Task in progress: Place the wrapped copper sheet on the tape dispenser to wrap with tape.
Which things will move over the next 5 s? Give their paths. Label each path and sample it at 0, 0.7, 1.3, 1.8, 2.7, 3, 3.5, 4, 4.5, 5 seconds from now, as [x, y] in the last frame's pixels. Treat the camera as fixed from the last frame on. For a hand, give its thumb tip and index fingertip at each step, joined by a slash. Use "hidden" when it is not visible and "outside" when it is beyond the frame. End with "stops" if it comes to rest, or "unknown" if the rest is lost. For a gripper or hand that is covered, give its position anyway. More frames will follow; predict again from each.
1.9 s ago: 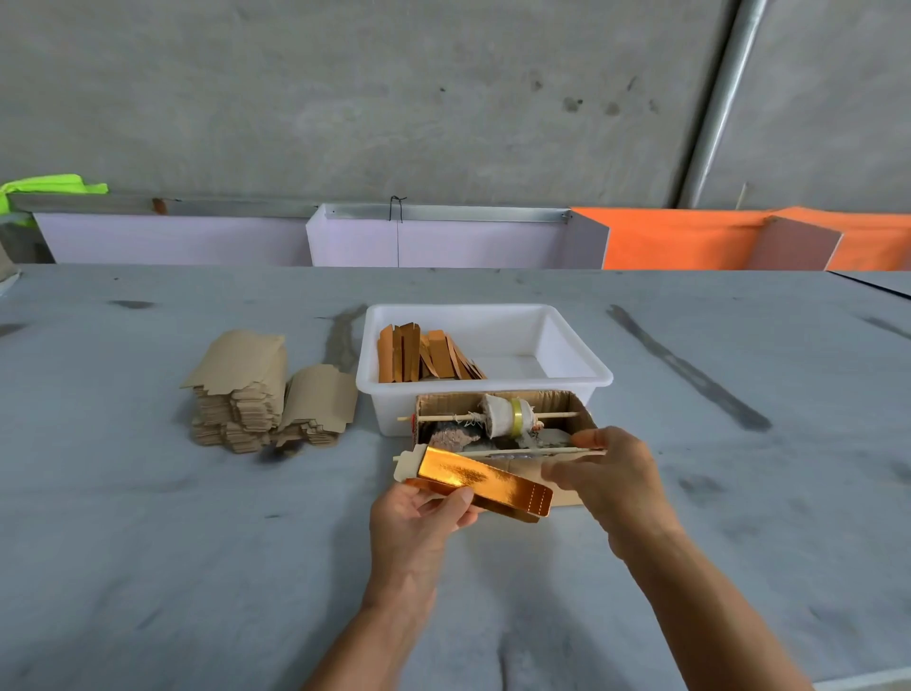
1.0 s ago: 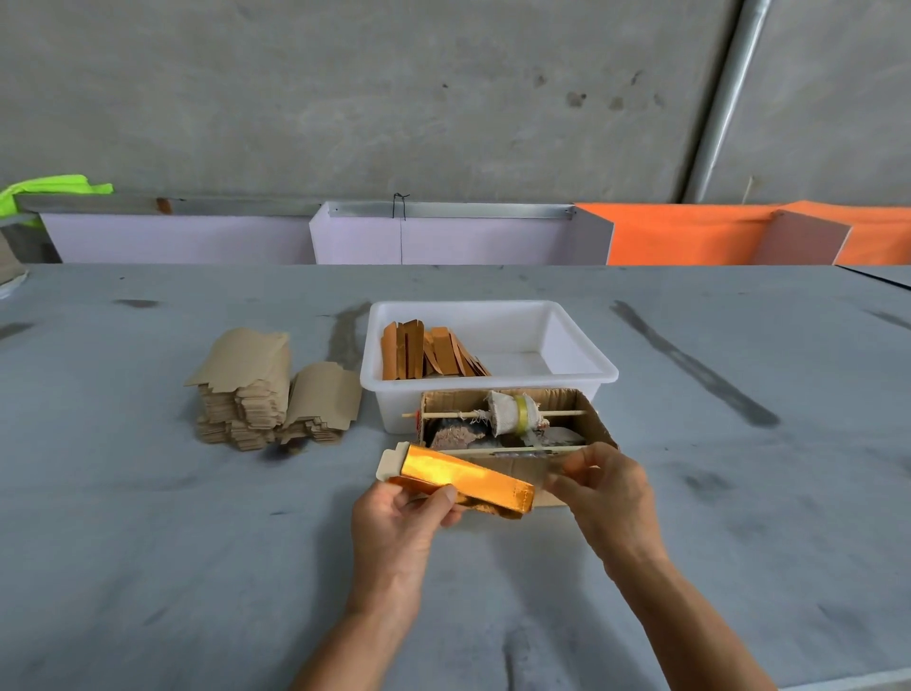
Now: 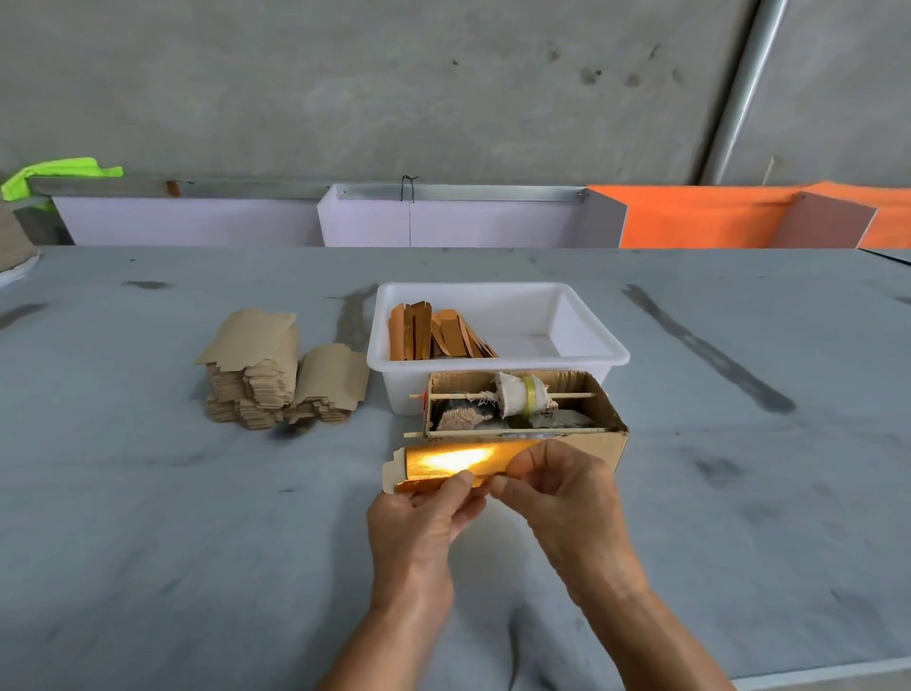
copper foil card sheet: [458, 464] [448, 479] [455, 480] [457, 478] [463, 486] [462, 479] [469, 477] [489, 492] [491, 498] [498, 488]
left hand: [467, 473]/[458, 460] [460, 491]/[450, 487] [466, 490]/[458, 486] [469, 489]/[461, 484] [484, 482]/[471, 479] [476, 471]/[457, 470] [480, 466]/[460, 466] [498, 483]/[470, 477] [501, 486]/[493, 484] [502, 500]/[489, 502]
right hand: [485, 481]/[503, 484] [475, 481]/[489, 479] [479, 494]/[483, 483] [478, 490]/[482, 479] [485, 506]/[486, 491] [486, 505]/[508, 481] [483, 506]/[502, 496] [499, 515]/[506, 504] [490, 492]/[505, 491] [524, 471]/[523, 492]

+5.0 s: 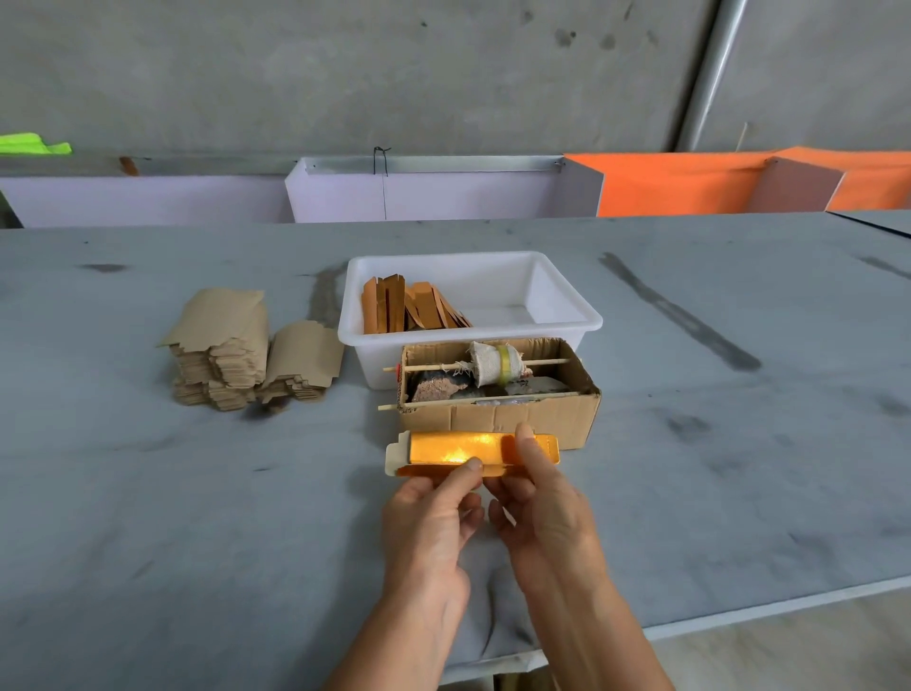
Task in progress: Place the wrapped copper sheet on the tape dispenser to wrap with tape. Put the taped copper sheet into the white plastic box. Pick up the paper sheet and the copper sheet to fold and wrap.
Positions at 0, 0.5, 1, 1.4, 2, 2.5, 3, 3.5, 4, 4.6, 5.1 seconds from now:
copper foil card sheet: [475, 452] [480, 454] [480, 446] [459, 335] [433, 296] [417, 301] stops
copper foil card sheet: hidden hidden hidden hidden hidden hidden [301, 338] [302, 341] [288, 345] [361, 355] [434, 413]
left hand: [480, 463]/[467, 465] [475, 457]/[471, 464] [428, 453]/[433, 452] [427, 368]/[428, 379] [395, 312]/[405, 302] [305, 337]/[312, 299] [252, 396]/[253, 353] [266, 396]/[262, 360] [262, 384]/[263, 358] [305, 345]/[305, 342] [372, 401]/[379, 400]
right hand: [500, 434]/[499, 454] [495, 445]/[501, 464] [539, 425]/[521, 435] [454, 357]/[453, 355] [457, 303]/[456, 296] [337, 306]/[333, 298] [305, 385]/[304, 374] [305, 401]/[306, 400] [315, 370]/[311, 375] [398, 317]/[400, 331] [481, 394]/[478, 398]

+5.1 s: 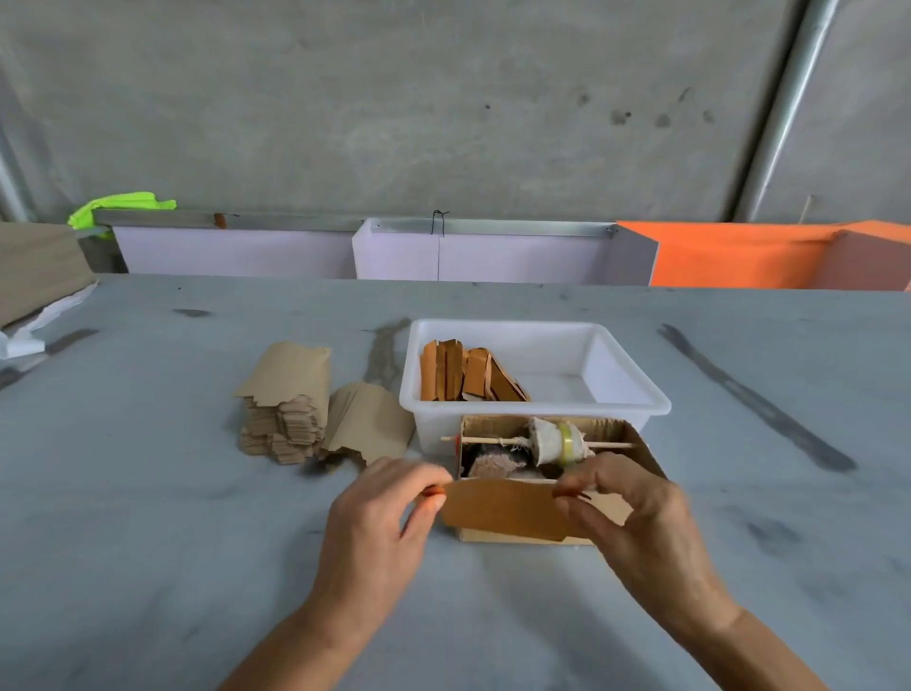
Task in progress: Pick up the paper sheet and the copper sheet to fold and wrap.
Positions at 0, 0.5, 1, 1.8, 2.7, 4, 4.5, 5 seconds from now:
copper foil card sheet: [505, 509] [527, 593] [534, 605] [544, 607] [533, 608] [535, 632] [541, 635] [520, 634]
left hand: [442, 487]/[451, 488] [467, 637]/[469, 643] [491, 616]/[486, 624] [497, 640]/[510, 670] [515, 578]/[492, 534] [460, 626]/[466, 643] [503, 590]/[502, 586] [460, 624]/[484, 604]
right hand: [555, 492]/[554, 499] [576, 618]/[585, 642] [573, 634]/[578, 642] [587, 631]/[587, 635] [562, 591]/[565, 555] [596, 618]/[591, 632] [571, 611]/[562, 635] [605, 672]/[577, 647]

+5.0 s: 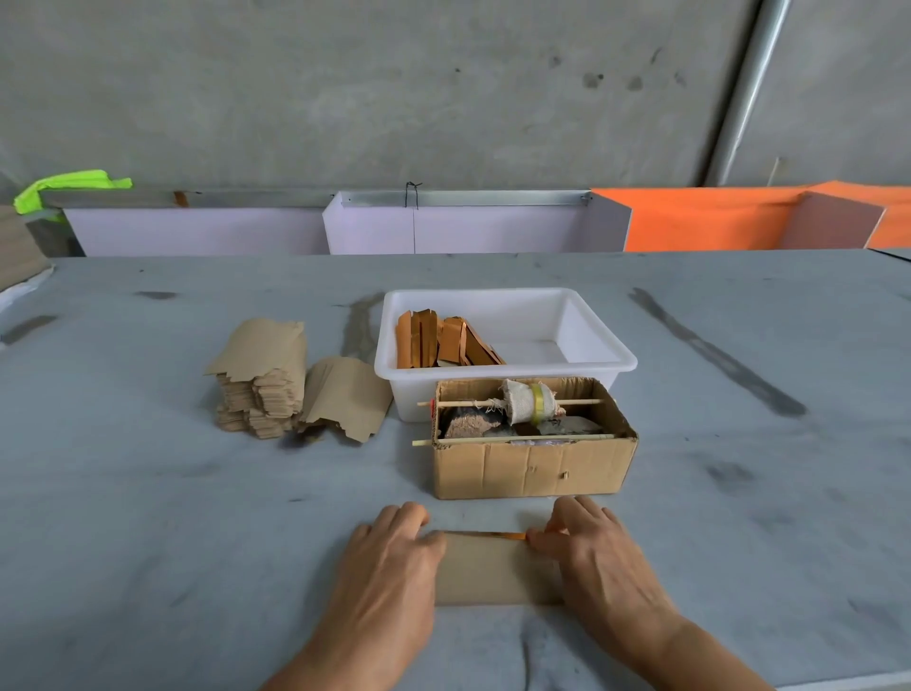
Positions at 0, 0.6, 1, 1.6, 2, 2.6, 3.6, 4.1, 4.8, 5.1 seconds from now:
copper foil card sheet: [491, 568] [501, 533] [534, 485] [524, 486] [521, 480] [516, 471] [539, 523] [530, 534] [509, 523] [524, 507]
left hand: [435, 564]/[458, 545] [461, 552]/[460, 564] [464, 514]/[435, 472] [490, 495]/[482, 505] [489, 497]/[481, 496] [479, 481]/[473, 476] [499, 525]/[498, 529] [493, 560]/[506, 552] [490, 569]/[491, 537] [526, 550]/[507, 518]
right hand: [570, 596]/[544, 576] [580, 542]/[571, 483] [592, 501]/[582, 522] [586, 493]/[577, 504] [567, 498]/[570, 505] [556, 499]/[578, 475] [561, 553]/[564, 529] [533, 571]/[524, 514] [509, 557]/[499, 549] [515, 524]/[520, 540]

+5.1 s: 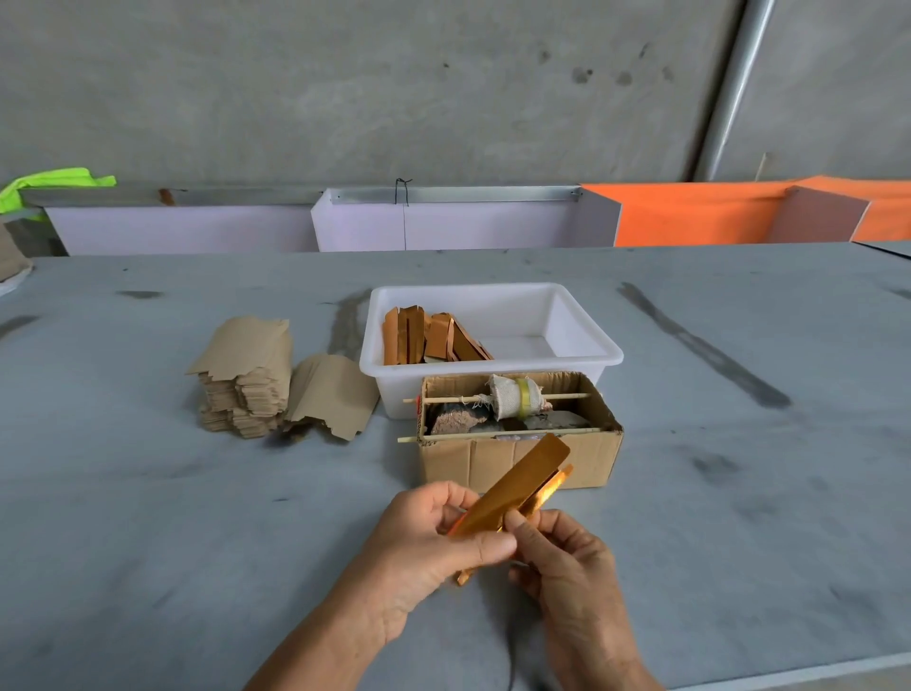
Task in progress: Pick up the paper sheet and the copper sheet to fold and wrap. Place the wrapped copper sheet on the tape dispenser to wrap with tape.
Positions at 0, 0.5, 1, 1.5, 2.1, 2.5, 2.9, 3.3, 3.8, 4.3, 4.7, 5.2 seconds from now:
copper foil card sheet: [508, 503] [512, 497] [491, 472] [499, 453] [455, 472] [457, 462] [465, 466] [499, 466] [506, 464] [505, 471] [494, 473] [497, 477]
left hand: [510, 546]/[492, 514] [471, 534]/[472, 484] [488, 486]/[478, 482] [471, 467]/[467, 457] [439, 485]/[431, 474] [440, 478]/[428, 470] [449, 482]/[437, 472] [491, 477]/[478, 474] [492, 475]/[483, 455] [491, 479]/[479, 462] [481, 482]/[473, 468] [481, 485]/[475, 474]
right hand: [500, 520]/[504, 536] [519, 512]/[531, 517] [508, 485]/[502, 497] [542, 450]/[529, 469] [538, 404]/[539, 413] [538, 421]/[543, 415] [534, 417]/[552, 402] [530, 417]/[540, 405] [535, 420]/[546, 402] [543, 443]/[564, 428] [546, 467]/[569, 460] [548, 477]/[569, 481]

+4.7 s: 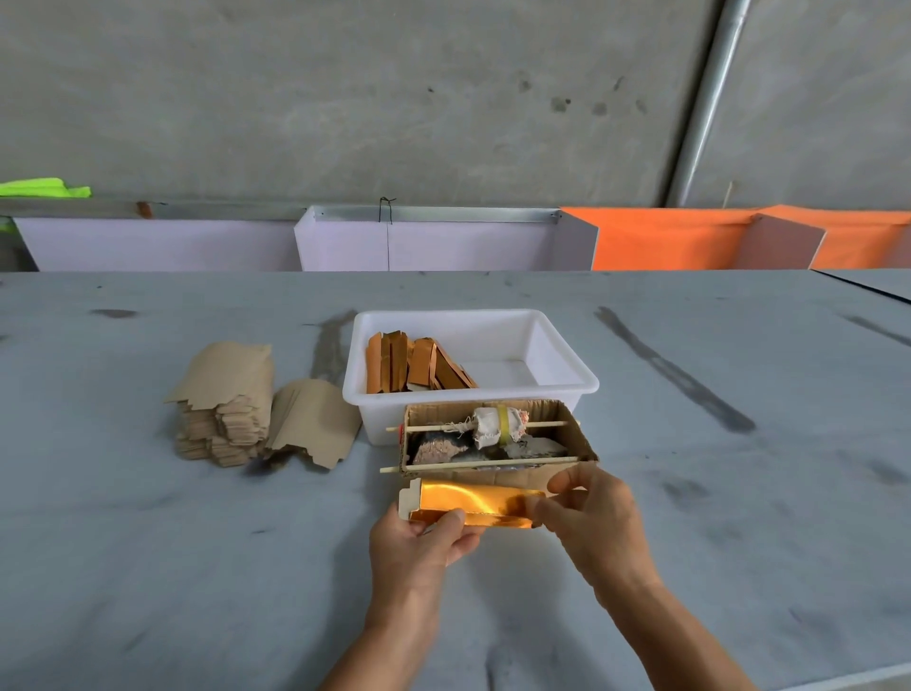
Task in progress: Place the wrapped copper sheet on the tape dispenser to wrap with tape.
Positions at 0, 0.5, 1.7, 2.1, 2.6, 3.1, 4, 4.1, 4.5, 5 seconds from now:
copper foil card sheet: [474, 504] [477, 509] [458, 518] [458, 518] [457, 518] [442, 535] [463, 518] stops
left hand: [461, 513]/[453, 500] [461, 517]/[455, 505] [450, 526]/[446, 516] [451, 525]/[448, 519] [450, 528]/[449, 516] [458, 517]/[446, 512] [465, 504]/[452, 499] [477, 523]/[460, 509] [457, 519]/[445, 509] [459, 519]/[438, 514]
right hand: [524, 497]/[546, 491] [525, 508]/[545, 512] [468, 539]/[480, 539] [467, 541]/[470, 520] [465, 541]/[463, 513] [456, 560]/[437, 534] [469, 532]/[529, 469] [470, 528]/[528, 468] [462, 533]/[516, 460] [467, 545]/[517, 491]

